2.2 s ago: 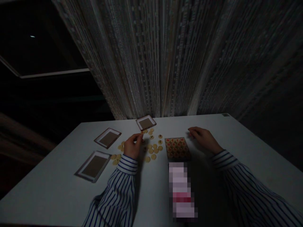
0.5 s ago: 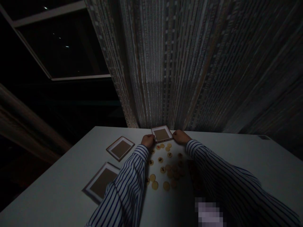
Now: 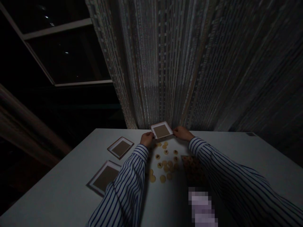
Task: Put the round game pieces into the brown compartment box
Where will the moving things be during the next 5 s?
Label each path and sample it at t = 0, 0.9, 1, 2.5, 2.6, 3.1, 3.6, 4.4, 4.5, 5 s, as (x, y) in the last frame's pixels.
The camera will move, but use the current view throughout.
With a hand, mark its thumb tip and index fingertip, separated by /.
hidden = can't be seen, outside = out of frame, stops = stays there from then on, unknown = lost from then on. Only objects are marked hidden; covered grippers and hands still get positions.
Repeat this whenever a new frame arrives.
printed cardboard box lid: (162, 131) (180, 136) (181, 137) (196, 155) (196, 155) (194, 157) (194, 160) (196, 162) stops
left hand: (153, 134)/(156, 135) (170, 142)/(169, 137) (171, 143)/(170, 138) (181, 161)/(183, 158) (177, 160)/(183, 161) (175, 158)/(182, 161) (175, 158)/(180, 159) stops
right hand: (170, 134)/(170, 132) (197, 142)/(191, 142) (199, 144)/(193, 143) (219, 168)/(212, 160) (218, 169)/(212, 161) (218, 169)/(212, 161) (218, 167)/(214, 160) (220, 166)/(215, 159) stops

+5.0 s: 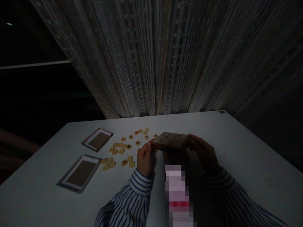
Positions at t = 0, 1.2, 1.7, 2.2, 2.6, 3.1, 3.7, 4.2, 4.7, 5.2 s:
printed cardboard box lid: (171, 141) (171, 142) (170, 142) (170, 144) (169, 144) (169, 144) (172, 137) (170, 135) stops
left hand: (150, 143)/(155, 140) (153, 143)/(154, 141) (154, 144)/(153, 141) (152, 143)/(152, 141) (151, 143)/(151, 141) (152, 143)/(151, 140) (158, 145)/(153, 140) (164, 151)/(157, 139) (161, 148)/(156, 139) (163, 152)/(155, 138)
right hand: (191, 141)/(187, 136) (191, 141)/(188, 135) (190, 141)/(186, 137) (189, 141)/(185, 138) (186, 143)/(183, 142) (187, 143)/(184, 142) (190, 140)/(187, 138) (187, 142)/(187, 138) (185, 145)/(182, 138) (185, 150)/(182, 139)

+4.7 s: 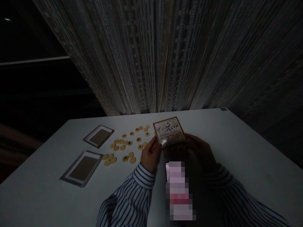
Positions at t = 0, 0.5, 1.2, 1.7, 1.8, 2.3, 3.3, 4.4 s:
printed cardboard box lid: (169, 132) (169, 133) (175, 138) (175, 140) (175, 140) (175, 140) (174, 142) (174, 143)
left hand: (162, 144)/(156, 136) (163, 148)/(156, 134) (165, 155)/(162, 141) (166, 156)/(164, 143) (166, 156)/(165, 143) (166, 155)/(165, 143) (167, 156)/(167, 145) (166, 158)/(166, 147)
right hand: (185, 142)/(183, 135) (186, 147)/(182, 135) (194, 154)/(189, 142) (192, 154)/(188, 141) (192, 154)/(188, 142) (191, 153)/(186, 143) (191, 154)/(184, 144) (190, 155)/(184, 149)

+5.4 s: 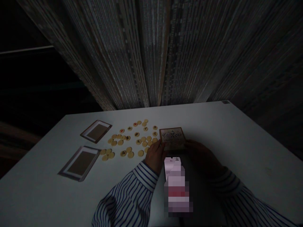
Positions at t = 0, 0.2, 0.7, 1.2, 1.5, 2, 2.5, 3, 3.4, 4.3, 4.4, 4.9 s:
left hand: (165, 151)/(165, 143) (165, 151)/(165, 143) (167, 147)/(166, 143) (173, 139)/(170, 130) (173, 139)/(170, 130) (173, 139)/(170, 130) (174, 138)/(170, 129) (172, 137)/(170, 129) (164, 139)/(164, 134) (165, 135)/(162, 132) (165, 135)/(162, 132) (164, 134)/(160, 130)
right hand: (188, 148)/(182, 144) (187, 148)/(182, 143) (181, 149)/(176, 143) (182, 142)/(177, 139) (178, 134)/(173, 129) (179, 135)/(174, 129) (180, 135)/(175, 129) (182, 136)/(178, 131) (182, 135)/(181, 133) stops

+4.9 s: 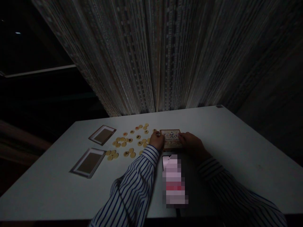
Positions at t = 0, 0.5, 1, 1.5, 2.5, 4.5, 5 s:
printed cardboard box lid: (171, 139) (171, 139) (171, 139) (172, 136) (177, 133) (205, 124) (205, 124)
brown compartment box with game pieces: hidden hidden hidden (174, 148) (179, 145) (208, 133) (208, 133)
left hand: (162, 135)/(159, 132) (165, 138)/(162, 133) (164, 138)/(161, 132) (164, 136)/(159, 132) (166, 132)/(169, 131) (195, 122)/(194, 124) unknown
right hand: (179, 136)/(179, 136) (180, 136)/(179, 137) (181, 136)/(179, 134) (181, 133)/(178, 133) (185, 129)/(182, 129) (214, 121)/(213, 122) (213, 120)/(213, 121)

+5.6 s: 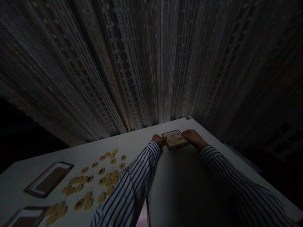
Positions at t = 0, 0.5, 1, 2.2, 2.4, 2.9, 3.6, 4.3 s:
left hand: (166, 136)/(165, 137) (170, 139)/(165, 133) (178, 149)/(171, 138) (174, 151)/(170, 137) (172, 153)/(169, 140) stops
right hand: (181, 135)/(180, 136) (180, 135)/(180, 136) (181, 134)/(180, 136) (184, 146)/(180, 139) stops

